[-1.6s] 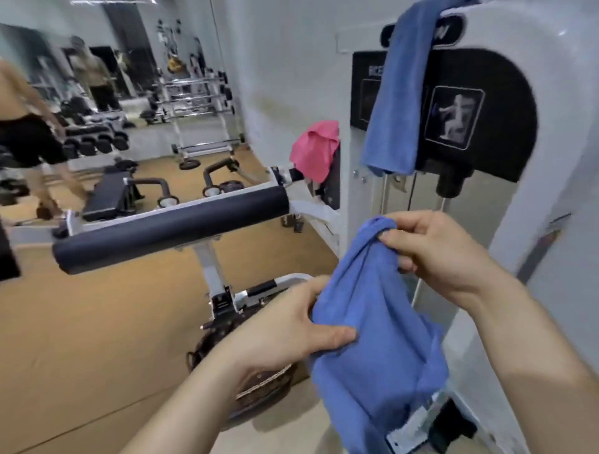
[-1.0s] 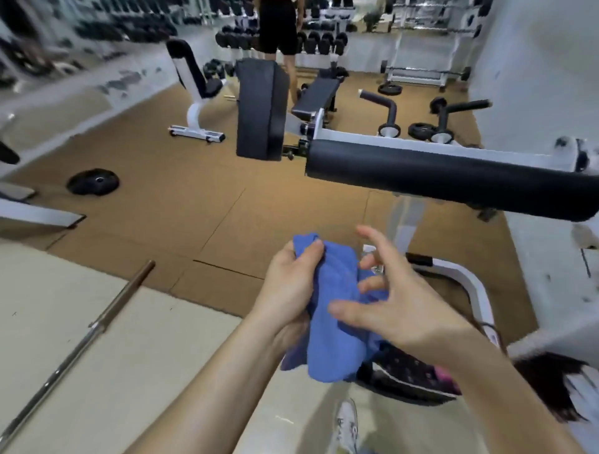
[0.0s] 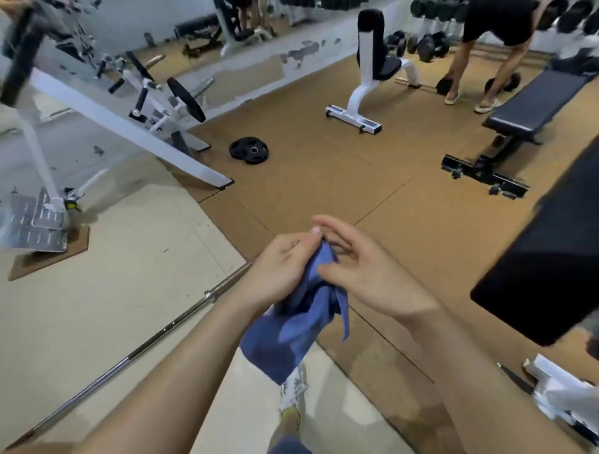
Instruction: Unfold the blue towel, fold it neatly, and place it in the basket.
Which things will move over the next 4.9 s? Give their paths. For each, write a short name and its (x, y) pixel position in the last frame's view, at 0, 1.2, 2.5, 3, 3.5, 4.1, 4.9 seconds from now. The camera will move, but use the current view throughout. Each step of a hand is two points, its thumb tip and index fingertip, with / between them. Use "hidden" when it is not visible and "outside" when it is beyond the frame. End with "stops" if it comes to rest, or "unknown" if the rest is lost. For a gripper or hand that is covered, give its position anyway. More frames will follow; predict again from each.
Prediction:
blue towel: (298, 316) (480, 88) outside outside outside outside outside
left hand: (319, 228)/(336, 258) (534, 55)/(528, 63) outside unknown
right hand: (318, 266)/(303, 224) (506, 76)/(506, 71) outside outside unknown

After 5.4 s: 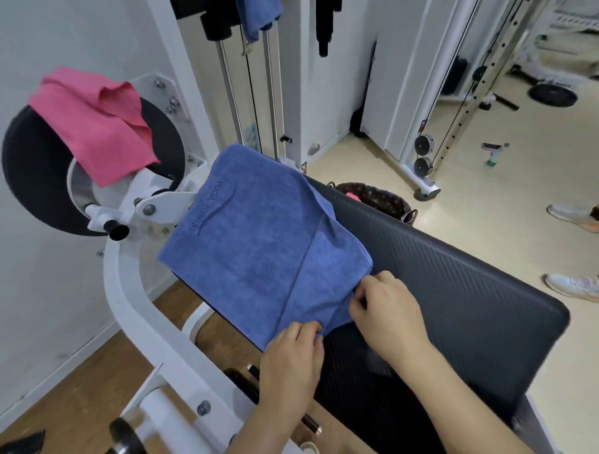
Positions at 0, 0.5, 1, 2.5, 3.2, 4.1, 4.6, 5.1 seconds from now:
blue towel: (271, 248) (314, 270) (361, 293) (351, 307) (265, 246) (257, 243) (209, 248) (266, 318)
left hand: (324, 337)/(322, 334) (385, 374)/(377, 334) (428, 448)/(428, 419) (372, 406)/(377, 399) (159, 275)/(170, 271) (169, 259)/(169, 252) (96, 239)/(107, 233) (132, 139)/(144, 140)
right hand: (357, 297)/(365, 306) (466, 254)/(449, 250) (541, 275)/(509, 278) (499, 251)/(489, 254) (260, 135)/(257, 142) (235, 147)/(230, 150) (274, 163)/(261, 164) (393, 267)/(398, 260)

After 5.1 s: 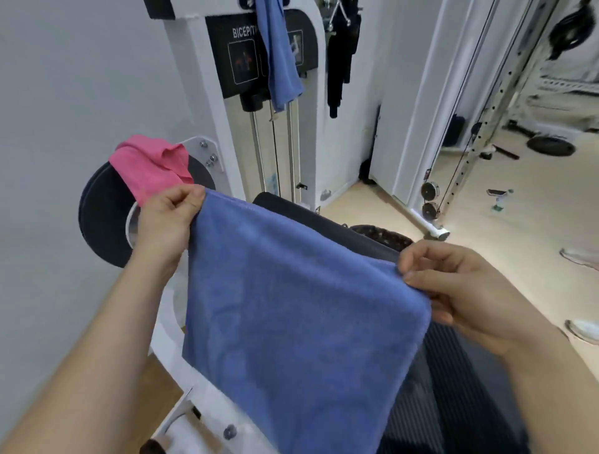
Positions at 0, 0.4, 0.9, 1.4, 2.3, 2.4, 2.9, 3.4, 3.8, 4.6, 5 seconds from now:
blue towel: (299, 328) (333, 319) (331, 304) (332, 307) (339, 297) (338, 297) (339, 299) (330, 315) (335, 291) stops
left hand: (200, 189)/(209, 190) (291, 218)/(297, 218) (308, 206)/(308, 204) (303, 203)/(303, 200) (241, 320)/(236, 324) (238, 319)/(231, 320) (227, 340)/(246, 320) (226, 314)/(238, 313) (270, 241)/(272, 236) (285, 233)/(288, 228) (278, 238)/(281, 238)
right hand: (401, 285)/(403, 277) (432, 290)/(416, 284) (431, 273)/(424, 270) (431, 273)/(430, 264) (345, 416)/(331, 409) (351, 436)/(334, 415) (358, 409)/(343, 406) (376, 392)/(363, 389) (405, 284)/(400, 283) (412, 276)/(418, 274) (407, 277)/(409, 276)

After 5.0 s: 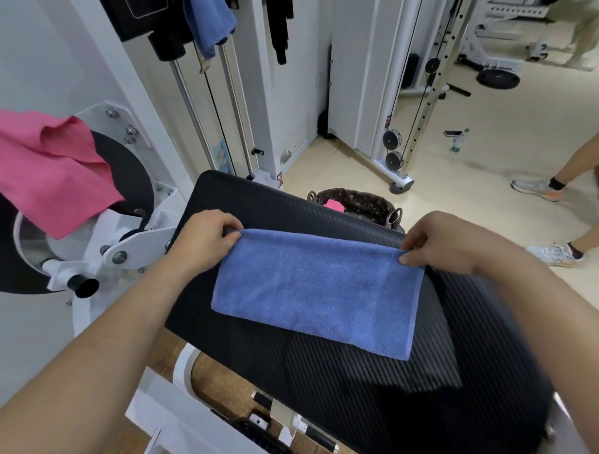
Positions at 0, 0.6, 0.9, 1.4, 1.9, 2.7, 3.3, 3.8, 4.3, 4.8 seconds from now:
blue towel: (320, 290) (287, 270) (310, 298) (312, 324) (314, 312) (316, 298) (316, 295) (318, 297) (315, 303) (317, 283)
left hand: (236, 230)/(241, 229) (241, 399)/(243, 386) (302, 430)/(310, 386) (281, 403)/(279, 384) (246, 386)/(235, 372) (318, 370)/(284, 329) (257, 371)/(246, 377) (250, 405)/(254, 355) (252, 372)/(253, 356) (295, 236)/(295, 238)
right hand: (401, 259)/(402, 258) (368, 209)/(357, 209) (389, 233)/(373, 238) (300, 217)/(322, 226) (298, 216)/(306, 218) (278, 326)/(265, 295) (262, 422)/(266, 375) (275, 403)/(263, 363) (299, 367)/(292, 372) (346, 252)/(346, 259)

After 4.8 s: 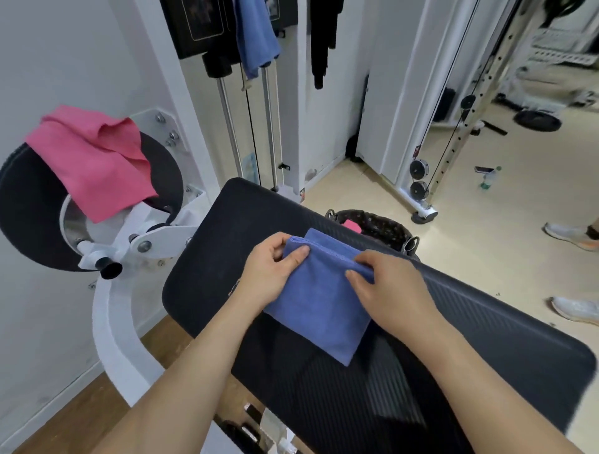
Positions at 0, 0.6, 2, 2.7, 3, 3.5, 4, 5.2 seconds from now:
blue towel: (321, 295) (333, 291) (334, 284) (367, 405) (369, 410) (363, 394) (365, 388) outside
left hand: (305, 247)/(305, 249) (322, 234)/(310, 243) (305, 336)/(319, 297) (338, 445)/(353, 439) (336, 436)/(356, 415) (333, 379)/(330, 365) (333, 373)/(340, 353) outside/(411, 387)
right hand: (352, 269)/(352, 275) (368, 255)/(366, 253) (346, 338)/(343, 303) outside outside/(398, 433) (405, 390)/(404, 373) (414, 392)/(403, 379) (435, 452)/(419, 401)

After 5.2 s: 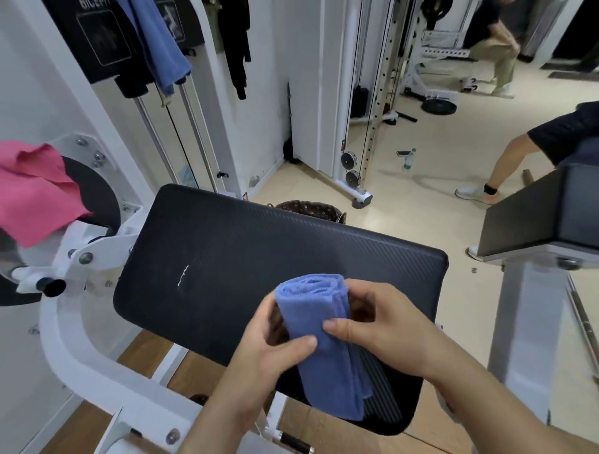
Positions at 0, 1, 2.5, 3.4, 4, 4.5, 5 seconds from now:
blue towel: (323, 344) outside (493, 158) (319, 209) (305, 226) (304, 228) (302, 223)
left hand: (322, 339)/(308, 288) outside (480, 159)/(471, 153) (315, 222)/(309, 220) (295, 238)/(294, 241) (319, 240)/(302, 240) (301, 225)/(287, 225)
right hand: (321, 318)/(310, 292) outside (491, 148)/(487, 153) (323, 192)/(316, 194) (304, 211)/(300, 217) (299, 217)/(293, 221) (302, 217)/(294, 217)

